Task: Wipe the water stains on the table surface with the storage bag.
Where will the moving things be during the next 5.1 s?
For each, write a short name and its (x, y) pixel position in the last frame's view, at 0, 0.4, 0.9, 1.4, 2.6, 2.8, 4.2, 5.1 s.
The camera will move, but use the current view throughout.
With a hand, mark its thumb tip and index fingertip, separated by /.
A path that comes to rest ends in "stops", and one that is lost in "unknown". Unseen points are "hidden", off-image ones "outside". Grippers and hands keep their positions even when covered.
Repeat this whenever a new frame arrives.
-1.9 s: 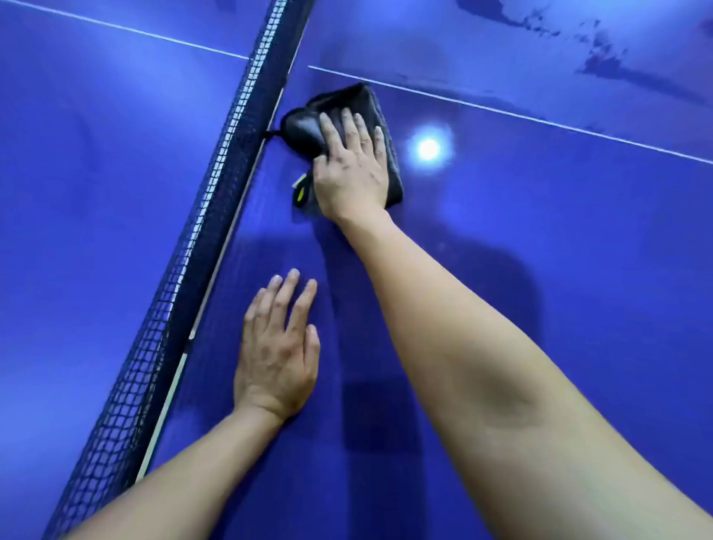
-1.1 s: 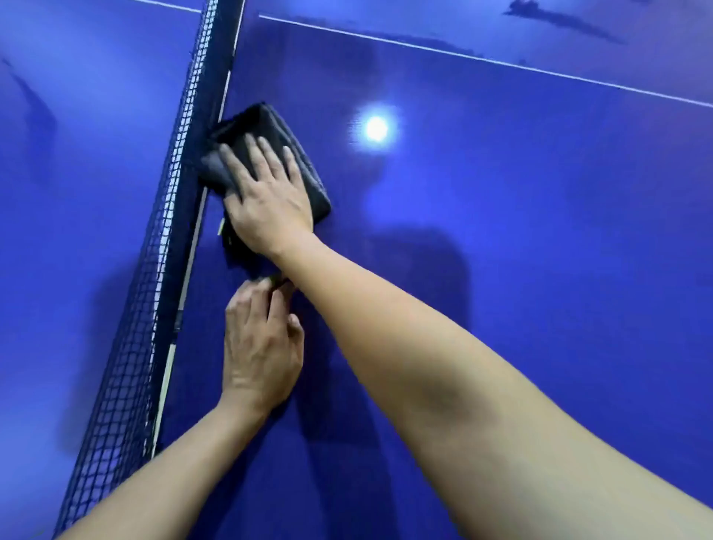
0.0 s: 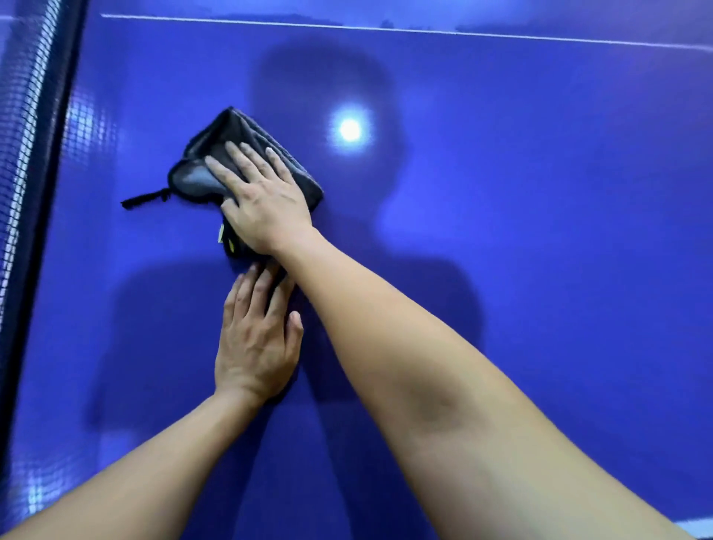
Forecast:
dark gray fabric storage bag: (247, 178) (580, 201) (547, 234) (129, 277) (88, 385) (99, 516) (375, 408) (630, 452)
left hand: (290, 311)/(283, 273) (291, 311)/(285, 270) (262, 333)/(255, 290) (114, 491)/(95, 439) outside/(59, 524) outside outside (353, 538)/(336, 486)
right hand: (231, 200)/(219, 161) (562, 203)/(578, 173) (524, 238)/(541, 199) (101, 302)/(106, 246) (70, 419)/(48, 368) outside/(59, 500) (356, 430)/(349, 374) (611, 452)/(633, 408)

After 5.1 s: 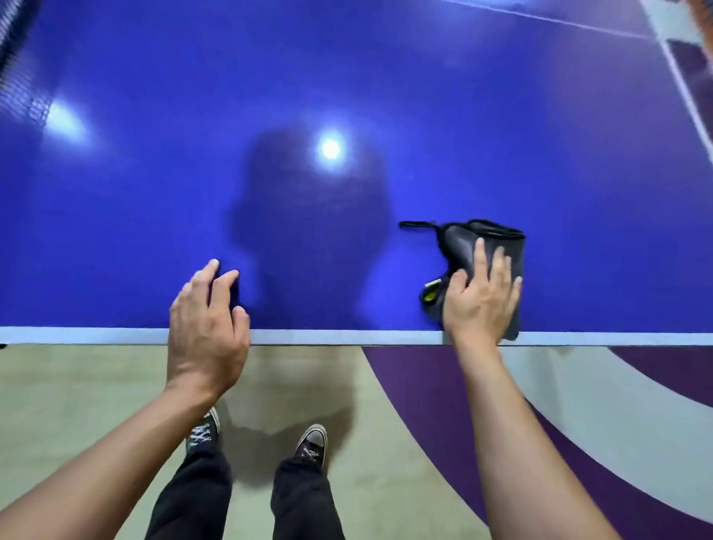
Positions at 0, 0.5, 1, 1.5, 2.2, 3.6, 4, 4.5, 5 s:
dark gray fabric storage bag: (479, 276) (268, 205) (374, 135) (492, 98) (302, 95) outside outside outside outside
left hand: (235, 306)/(230, 280) (228, 295)/(221, 275) (259, 194)/(256, 176) (284, 140)/(281, 124) (246, 169)/(238, 152) outside outside outside outside
right hand: (462, 273)/(483, 245) (249, 224)/(243, 181) (352, 132)/(374, 104) (477, 92)/(499, 79) (282, 111)/(277, 75) outside outside outside outside

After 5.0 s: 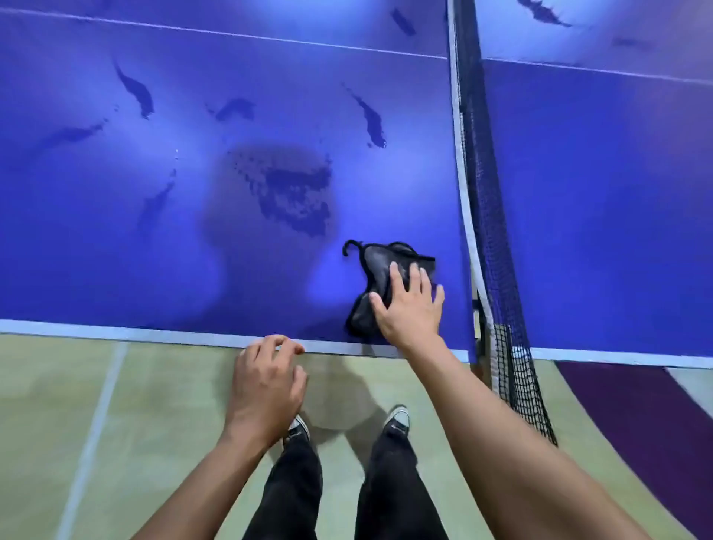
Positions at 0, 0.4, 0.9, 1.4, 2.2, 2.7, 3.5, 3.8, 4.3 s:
dark gray fabric storage bag: (393, 289) (392, 289) (411, 235) (427, 100) (432, 121) (437, 306) (392, 189) (391, 106) (382, 50)
left hand: (295, 369)/(298, 358) (287, 345)/(291, 333) (312, 261)/(314, 251) (346, 118)/(337, 104) (362, 148)/(358, 127) (344, 307)/(351, 280) (325, 170)/(324, 154) (311, 123)/(307, 102) (310, 124)/(308, 100)
right hand: (376, 289)/(398, 262) (376, 289)/(395, 260) (394, 234)/(416, 207) (414, 99)/(430, 78) (419, 124)/(429, 102) (417, 309)/(435, 277) (372, 193)/(387, 164) (374, 107)/(385, 84) (365, 52)/(375, 33)

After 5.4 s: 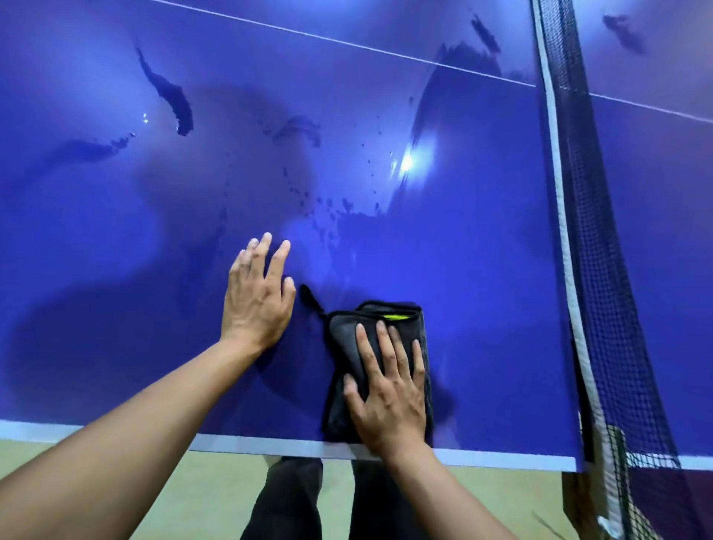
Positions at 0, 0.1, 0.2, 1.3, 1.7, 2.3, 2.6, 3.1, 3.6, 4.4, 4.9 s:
dark gray fabric storage bag: (377, 373) (379, 332) (385, 293) (383, 139) (349, 246) (313, 390) (308, 380) (315, 181) (332, 55) (254, 197) (175, 418)
left hand: (286, 280)/(280, 251) (291, 266)/(283, 238) (294, 248)/(284, 222) (289, 229)/(287, 200) (291, 230)/(288, 197) (231, 327)/(227, 293) (222, 266)/(221, 245) (237, 160)/(242, 140) (238, 163)/(243, 143) (167, 208)/(183, 193) (98, 326)/(109, 298)
right hand: (352, 378)/(366, 330) (354, 336)/(371, 292) (359, 293)/(378, 253) (362, 143)/(380, 115) (325, 253)/(344, 216) (288, 404)/(299, 350) (279, 388)/(280, 335) (293, 180)/(297, 142) (311, 51)/(324, 25) (228, 199)/(242, 161) (145, 431)/(159, 372)

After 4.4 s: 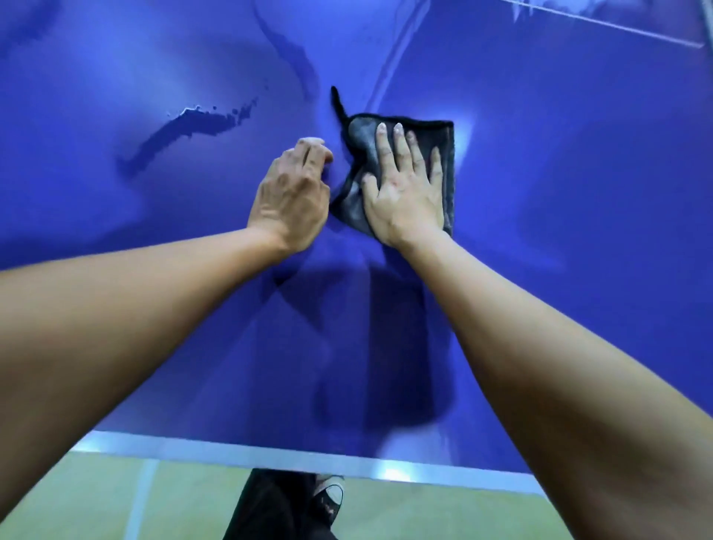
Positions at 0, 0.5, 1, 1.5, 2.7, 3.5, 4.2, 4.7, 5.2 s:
dark gray fabric storage bag: (398, 175) (342, 433) (353, 196) (392, 22) (330, 373) (576, 394) (636, 173) (686, 94) (649, 68)
left hand: (313, 186)/(323, 169) (245, 324)/(251, 290) (267, 164)/(277, 141) (277, 150)/(286, 121) (295, 287)/(297, 261) (466, 277)/(457, 258) (562, 166)/(549, 152) (557, 121)/(536, 106) (530, 135)/(514, 121)
right hand: (371, 177)/(386, 132) (307, 447)/(321, 379) (329, 192)/(344, 143) (369, 14)/outside (301, 378)/(315, 317) (552, 381)/(582, 338) (621, 165)/(634, 130) (677, 81)/(690, 61) (647, 61)/(677, 45)

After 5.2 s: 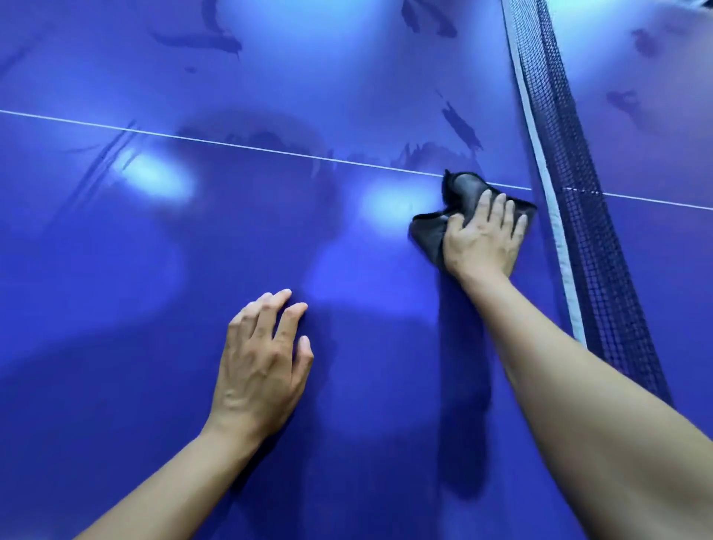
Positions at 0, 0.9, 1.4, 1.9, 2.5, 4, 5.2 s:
dark gray fabric storage bag: (470, 220) (438, 221) (521, 234) (467, 224) (140, 180) (443, 287) (506, 366)
left hand: (297, 334)/(292, 308) (294, 353)/(294, 314) (295, 351)/(293, 314) (178, 358)/(175, 315) (129, 371)/(137, 326) (132, 373)/(138, 327) (133, 473)/(138, 424)
right hand: (462, 217)/(496, 197) (423, 220)/(447, 189) (517, 231)/(533, 208) (451, 223)/(479, 198) (123, 185)/(132, 147) (426, 290)/(458, 261) (483, 367)/(524, 335)

